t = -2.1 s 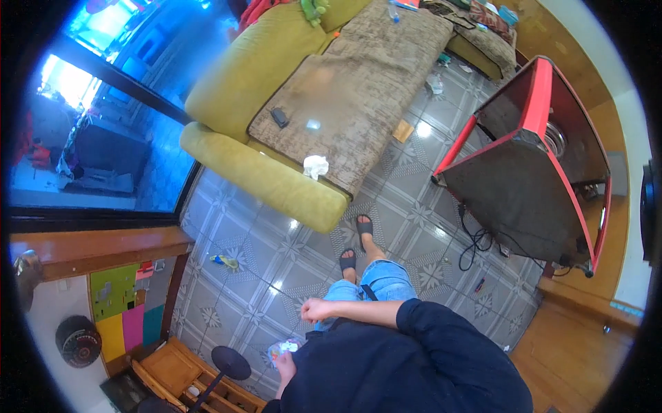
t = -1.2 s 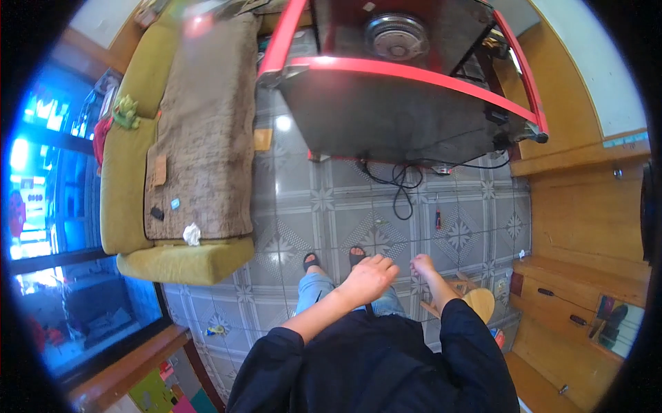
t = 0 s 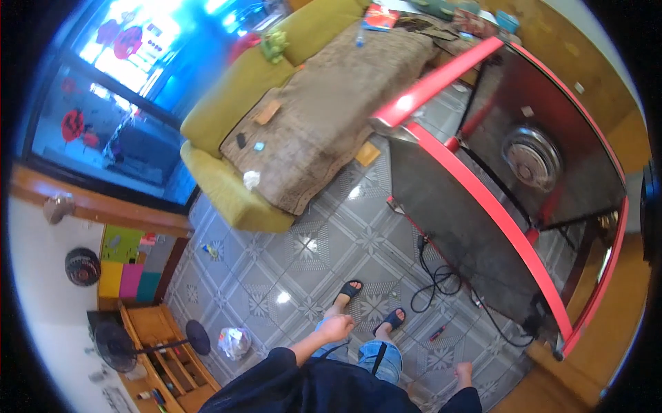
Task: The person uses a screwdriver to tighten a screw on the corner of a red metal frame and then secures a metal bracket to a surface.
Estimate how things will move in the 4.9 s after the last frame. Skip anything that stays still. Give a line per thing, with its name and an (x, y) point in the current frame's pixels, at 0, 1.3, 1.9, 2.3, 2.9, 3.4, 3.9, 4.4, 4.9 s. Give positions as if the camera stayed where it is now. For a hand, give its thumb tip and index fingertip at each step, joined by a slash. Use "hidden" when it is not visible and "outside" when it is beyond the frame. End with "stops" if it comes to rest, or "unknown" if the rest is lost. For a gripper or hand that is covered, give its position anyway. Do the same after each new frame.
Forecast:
red and black screwdriver: (440, 331) (440, 331) (440, 331) (440, 331) (440, 331) (437, 323) (449, 311) (445, 305) (445, 298)
left hand: (350, 326)/(350, 325) (251, 223)/(227, 218) (258, 229)/(239, 222) (380, 294)/(377, 277) (434, 302)/(449, 294) (438, 295)/(442, 290) (452, 304)/(451, 299) (452, 302)/(451, 301) (451, 297)/(451, 296)
right hand: (455, 362)/(453, 363) (353, 236)/(358, 239) (357, 283)/(358, 284) (422, 324)/(423, 325) (446, 335)/(448, 335) (427, 330)/(432, 333) (441, 316)/(443, 318) (439, 313)/(439, 313) (439, 306)/(439, 307)

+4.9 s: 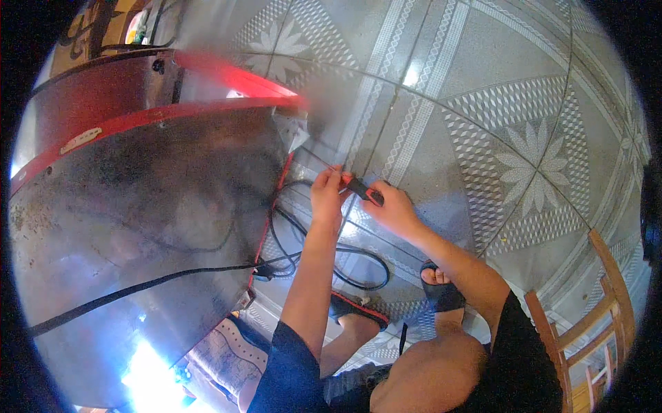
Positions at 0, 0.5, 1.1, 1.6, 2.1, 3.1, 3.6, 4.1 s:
red and black screwdriver: (351, 181) (354, 168) (356, 154) (359, 152) (362, 140) (355, 147) (355, 142) (368, 129)
left hand: (336, 172)/(341, 167) (339, 155)/(343, 149) (341, 138)/(345, 135) (345, 127)/(355, 128) (335, 116)/(345, 126) (252, 99)/(244, 98) stops
right hand: (365, 204)/(375, 196) (369, 196)/(376, 188) (375, 175)/(376, 181) (384, 157)/(376, 175) (381, 153)/(388, 155) (370, 150)/(378, 174) (380, 150)/(383, 155) (384, 143)/(391, 129)

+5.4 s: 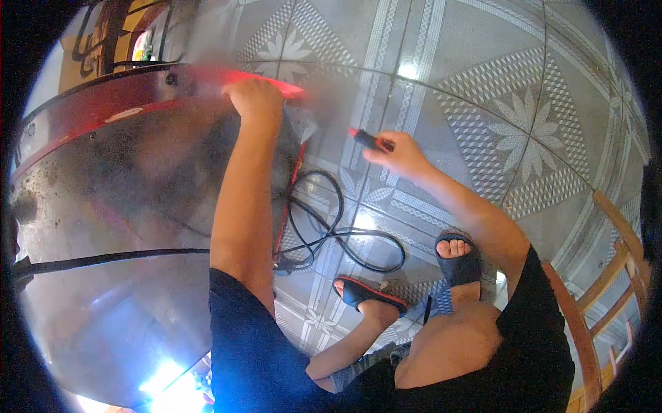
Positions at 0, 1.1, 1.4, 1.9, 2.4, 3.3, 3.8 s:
left hand: (266, 91)/(257, 89) (276, 86)/(266, 79) (281, 89)/(273, 77) (290, 101)/(260, 104) (284, 107)/(259, 107) (294, 99)/(271, 100) (324, 120)/(336, 118)
right hand: (372, 152)/(373, 148) (382, 123)/(377, 147) (379, 125)/(378, 148) (375, 151)/(380, 161) (379, 143)/(369, 162) (374, 155)/(378, 140) (376, 153)/(377, 149)

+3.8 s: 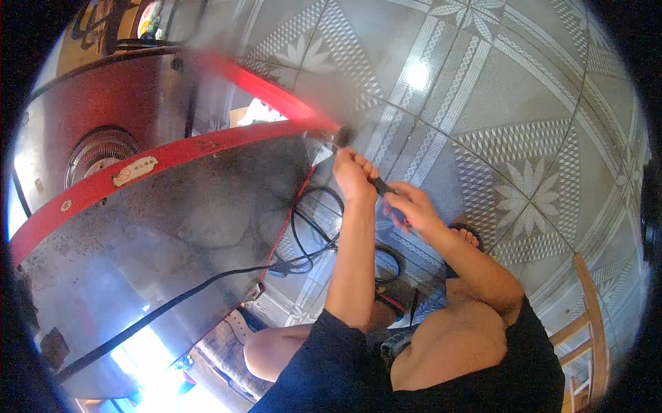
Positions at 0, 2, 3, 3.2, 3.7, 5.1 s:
red and black screwdriver: (376, 184) (381, 185) (382, 182) (379, 176) (380, 173) (385, 170)
left hand: (341, 150)/(353, 151) (343, 146)/(355, 157) (341, 141)/(351, 146) (336, 140)/(349, 140) (324, 130)/(339, 136) (327, 130)/(345, 137)
right hand: (388, 197)/(388, 190) (405, 194)/(390, 207) (395, 205)/(397, 202) (395, 203)/(403, 187) (407, 190)/(404, 188) (400, 190)/(399, 183)

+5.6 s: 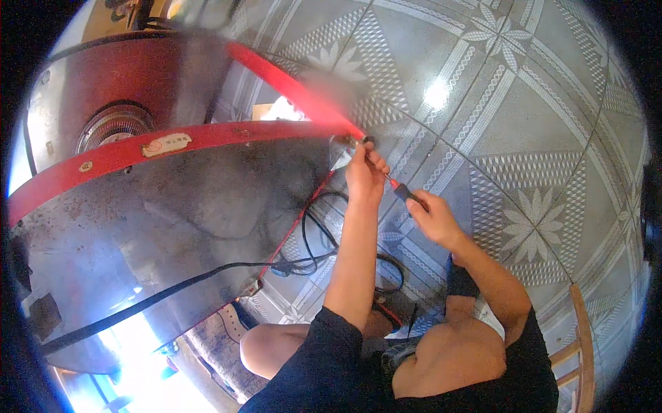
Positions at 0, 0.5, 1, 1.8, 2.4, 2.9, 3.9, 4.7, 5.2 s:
left hand: (359, 143)/(371, 146) (364, 148)/(360, 147) (358, 136)/(355, 136) (349, 144)/(346, 143) (351, 138)/(350, 135) (367, 163)/(367, 159) (349, 138)/(363, 138) (348, 136)/(357, 143) (347, 135)/(358, 146)
right hand: (412, 204)/(412, 195) (420, 197)/(417, 202) (416, 197)/(413, 203) (420, 194)/(409, 213) (412, 200)/(414, 195) (405, 209)/(408, 197) (418, 206)/(423, 194) (418, 207)/(426, 193) (410, 210)/(417, 197)

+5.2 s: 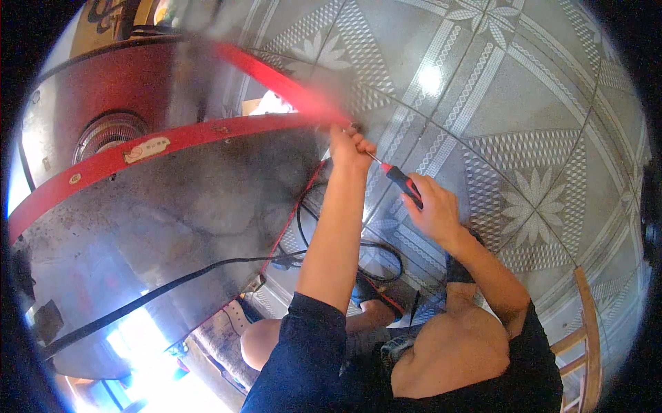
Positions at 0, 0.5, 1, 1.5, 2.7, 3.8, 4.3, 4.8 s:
right hand: (406, 196)/(412, 183) (406, 192)/(410, 177) (407, 186)/(407, 184) (407, 192)/(415, 175) (398, 193)/(408, 184) (405, 194)/(401, 200) (409, 188)/(399, 201) (409, 195)/(404, 202)

